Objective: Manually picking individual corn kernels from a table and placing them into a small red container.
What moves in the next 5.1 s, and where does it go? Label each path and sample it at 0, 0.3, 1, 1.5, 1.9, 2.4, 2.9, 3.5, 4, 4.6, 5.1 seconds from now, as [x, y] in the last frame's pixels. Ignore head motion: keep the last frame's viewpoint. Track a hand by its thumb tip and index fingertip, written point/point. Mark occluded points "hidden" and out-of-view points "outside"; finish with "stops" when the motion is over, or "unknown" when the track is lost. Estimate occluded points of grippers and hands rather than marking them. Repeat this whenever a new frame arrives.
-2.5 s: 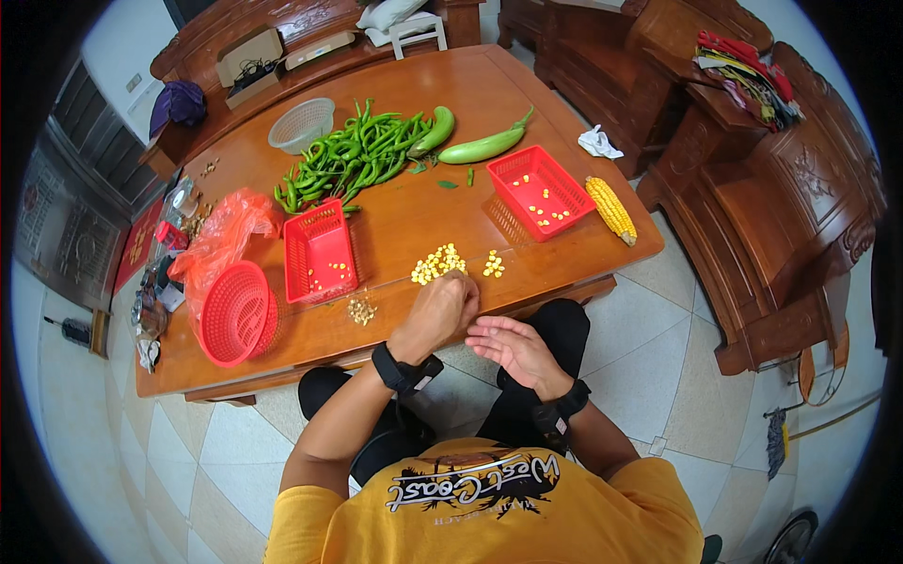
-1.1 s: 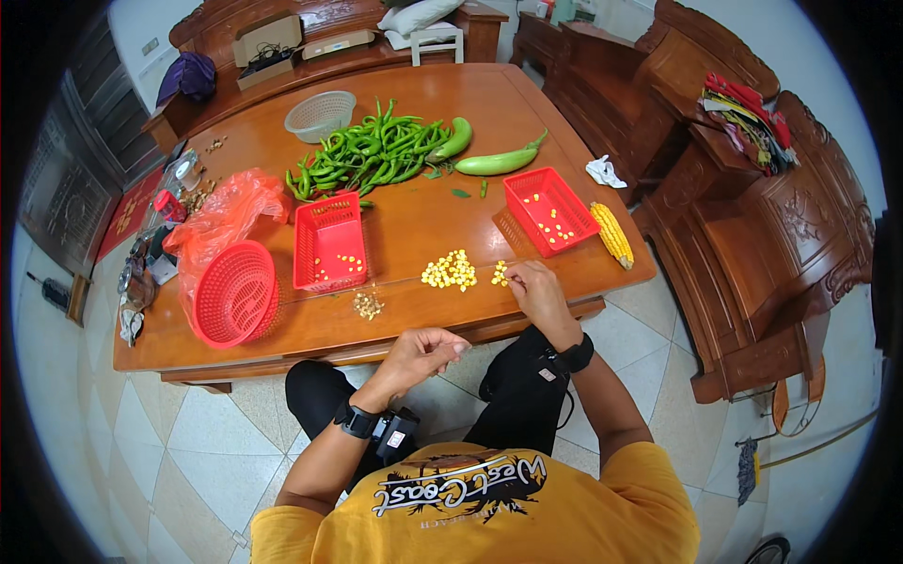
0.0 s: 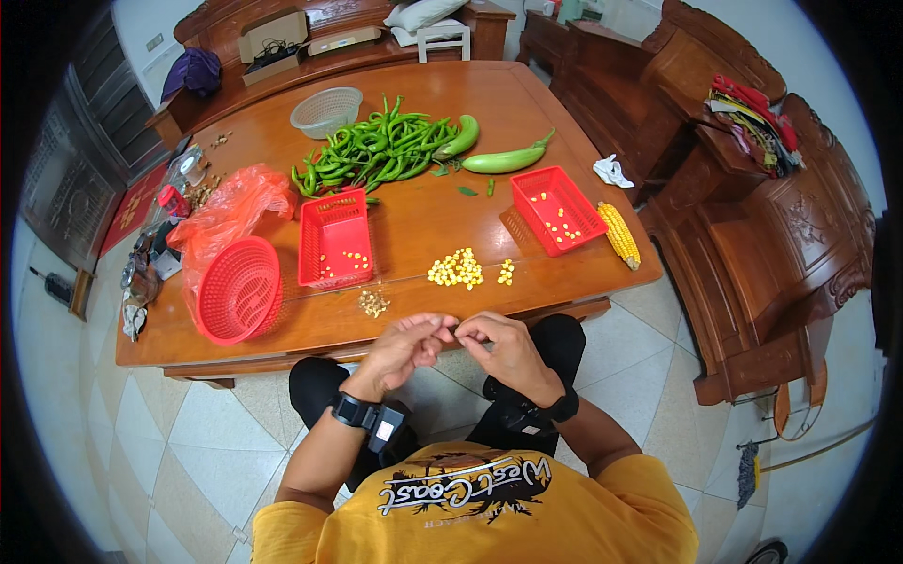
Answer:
left hand: [436, 316]/[450, 322] [358, 253]/[362, 246] [464, 288]/[461, 281] [479, 314]/[475, 309] [491, 347]/[490, 335] [474, 343]/[470, 337] [476, 348]/[470, 345] [465, 333]/[473, 335] [440, 313]/[463, 321] [340, 247]/[354, 230] [439, 299]/[446, 288]
right hand: [464, 338]/[463, 331] [479, 334]/[478, 327] [488, 349]/[487, 343] [494, 330]/[477, 330] [500, 339]/[484, 331] [581, 213]/[581, 197] [508, 283]/[503, 270] [505, 273]/[500, 269] [457, 325]/[452, 315] [511, 299]/[508, 290] [506, 290]/[505, 278]

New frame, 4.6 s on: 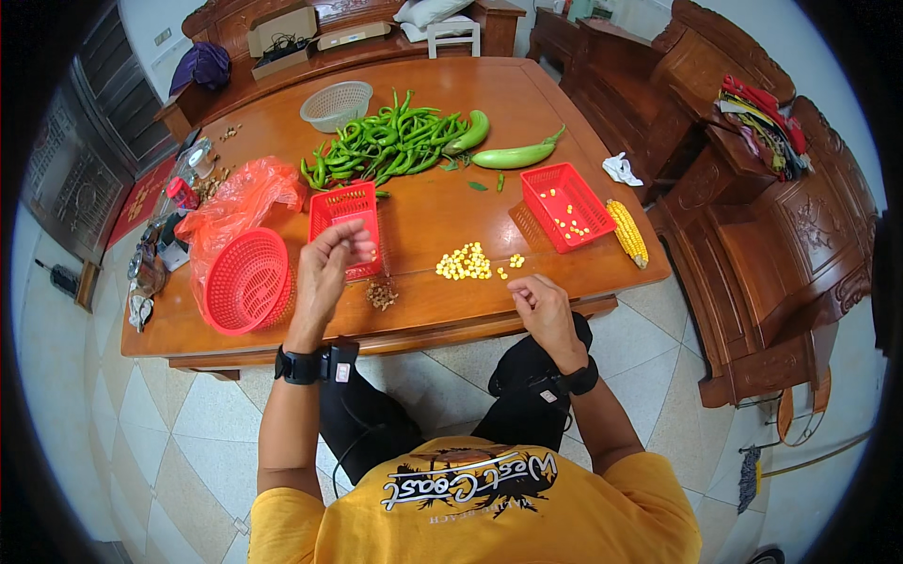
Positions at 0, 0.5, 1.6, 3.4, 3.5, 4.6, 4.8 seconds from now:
left hand: [347, 241]/[362, 224] [446, 293]/[453, 283] [485, 284]/[484, 277] [479, 327]/[476, 321] [474, 325]/[471, 319] [489, 334]/[476, 258] [487, 331]/[469, 254]
right hand: [518, 295]/[515, 286] [513, 286]/[512, 273] [525, 320]/[526, 310] [512, 328]/[500, 317] [527, 312]/[515, 300] [485, 294]/[489, 257] [481, 279]/[484, 244]

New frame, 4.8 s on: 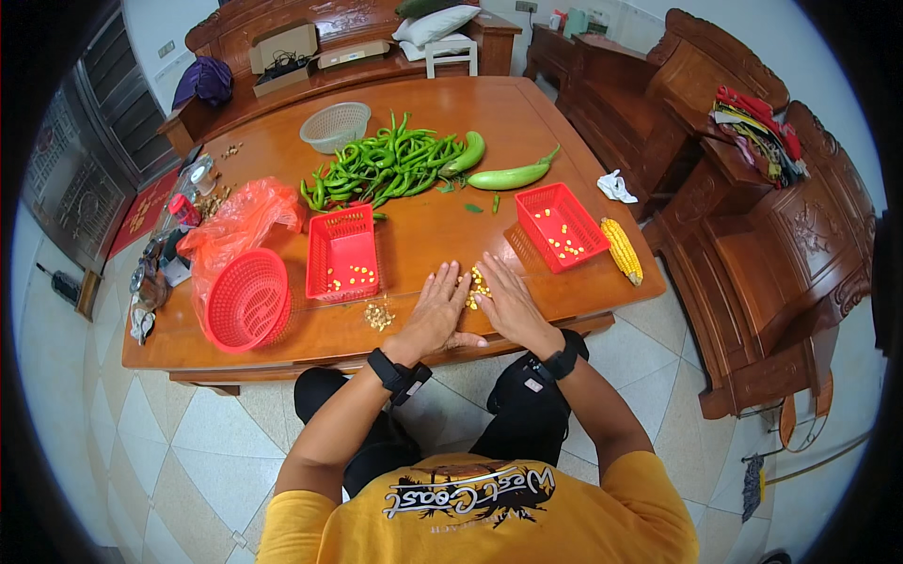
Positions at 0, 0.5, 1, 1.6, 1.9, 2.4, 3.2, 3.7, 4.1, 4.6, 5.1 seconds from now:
pile of yellow corn kernels: [476, 288] [469, 301] [468, 303] [452, 312] [456, 309] [466, 305] stops
left hand: [484, 350]/[466, 275] [471, 365]/[459, 292] [462, 369]/[453, 301] [439, 338]/[431, 315] [432, 331]/[426, 319] [430, 329]/[427, 324] [444, 356]/[443, 344] [439, 354]/[439, 340] [436, 349]/[433, 337] [445, 334]/[441, 326] [447, 349]/[444, 342]
right hand: [477, 299]/[481, 265] [472, 313]/[470, 281] [476, 316]/[472, 288] [461, 338]/[456, 309] [467, 335]/[462, 313] [451, 371]/[441, 367] [468, 362]/[449, 353] [508, 317]/[495, 305] [586, 238]/[582, 218] [504, 326]/[499, 320] [480, 315]/[480, 309]

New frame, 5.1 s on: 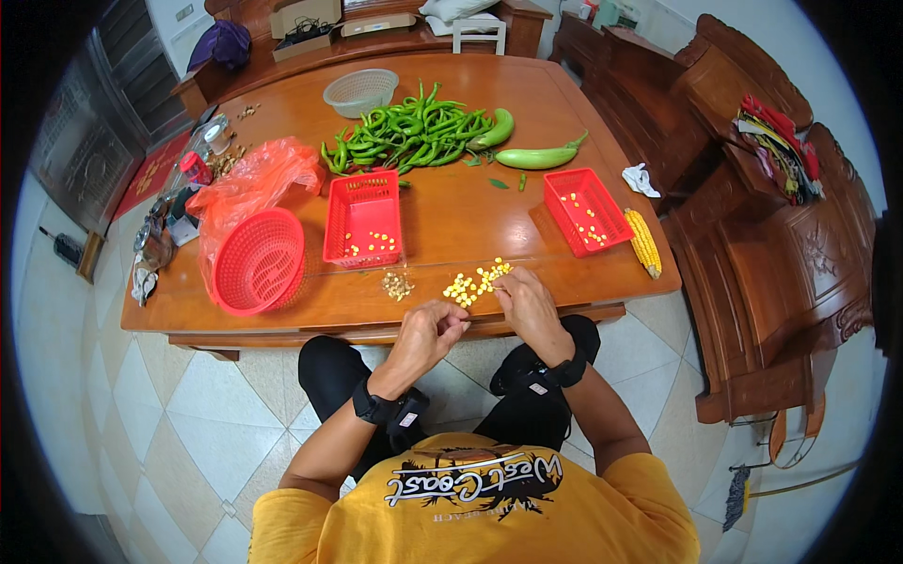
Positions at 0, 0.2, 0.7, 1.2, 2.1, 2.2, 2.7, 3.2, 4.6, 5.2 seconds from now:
left hand: [464, 324]/[461, 317] [471, 330]/[476, 327] [453, 300]/[476, 307] [361, 224]/[378, 218] [442, 294]/[437, 287] [441, 296]/[437, 289] [472, 340]/[474, 329] [470, 334]/[468, 326] [451, 318]/[466, 316] [398, 251]/[417, 246]
right hand: [500, 292]/[499, 286] [499, 288]/[501, 286] [479, 309]/[476, 306] [506, 303]/[506, 296] [487, 336]/[484, 330] [477, 341]/[470, 335] [485, 329]/[465, 326] [574, 265]/[559, 252] [490, 284]/[490, 282] [511, 296]/[508, 291]

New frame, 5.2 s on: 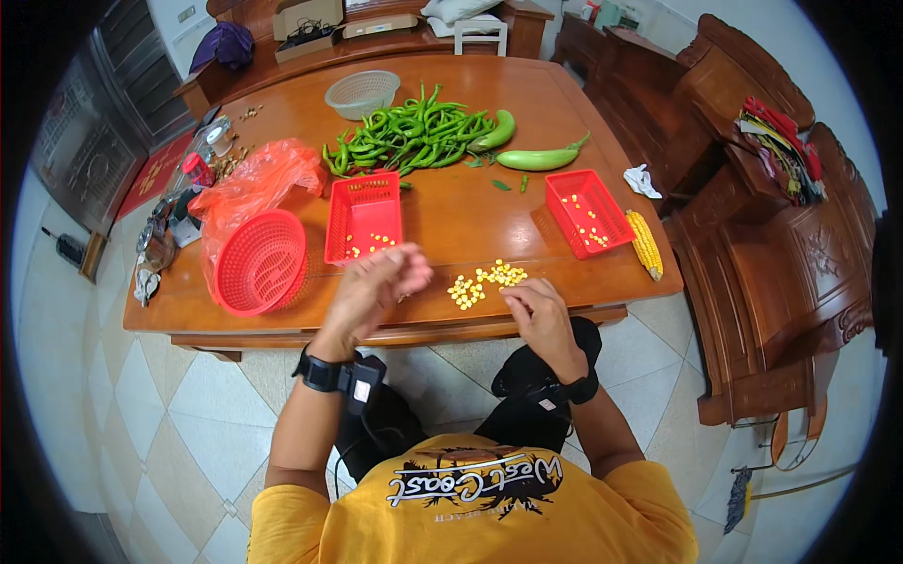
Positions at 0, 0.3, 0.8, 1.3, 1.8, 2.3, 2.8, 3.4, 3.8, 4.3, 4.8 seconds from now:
left hand: [398, 253]/[416, 248] [374, 225]/[372, 211] [497, 293]/[493, 285] [500, 307]/[498, 300] [509, 354]/[512, 340] [480, 347]/[479, 338] [472, 348]/[470, 340] [475, 347]/[475, 340] [462, 301]/[483, 310] [418, 268]/[431, 258] [444, 272]/[445, 257]
right hand: [511, 298]/[508, 293] [528, 299]/[526, 295] [521, 323]/[520, 317] [512, 330]/[500, 326] [510, 340]/[497, 334] [614, 227]/[602, 212] [507, 277]/[508, 275] [514, 275]/[510, 273] [482, 315]/[481, 310] [519, 299]/[513, 292] [516, 326]/[511, 319]

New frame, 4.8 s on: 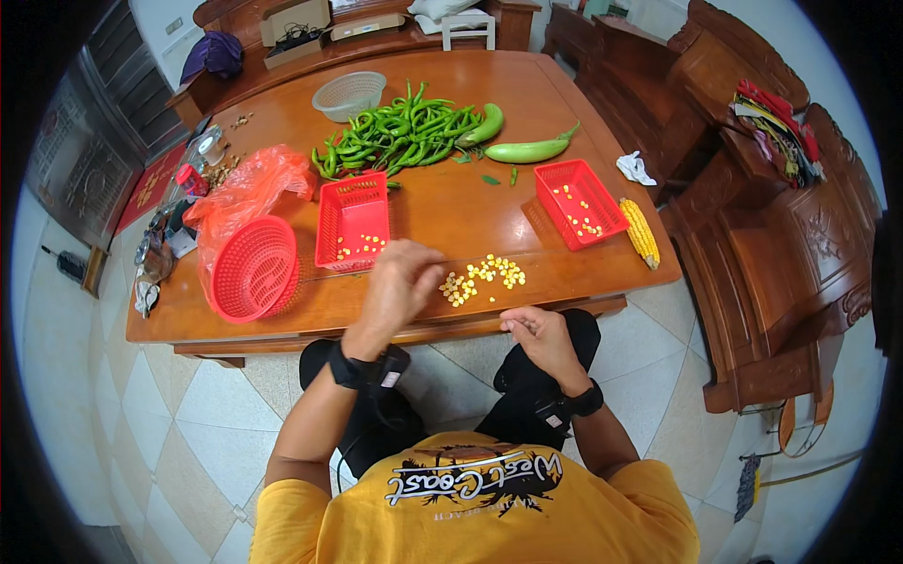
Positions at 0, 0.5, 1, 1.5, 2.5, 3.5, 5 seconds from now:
left hand: [433, 270]/[433, 255] [487, 302]/[490, 292] [496, 283]/[499, 275] [503, 281]/[503, 276] [470, 331]/[465, 326] [449, 341]/[445, 339] [350, 228]/[352, 215]
right hand: [510, 322]/[504, 315] [504, 331]/[491, 325] [506, 331]/[494, 325] [510, 331]/[497, 326] [559, 295]/[549, 276] [497, 275]/[493, 264] [511, 312]/[511, 306]

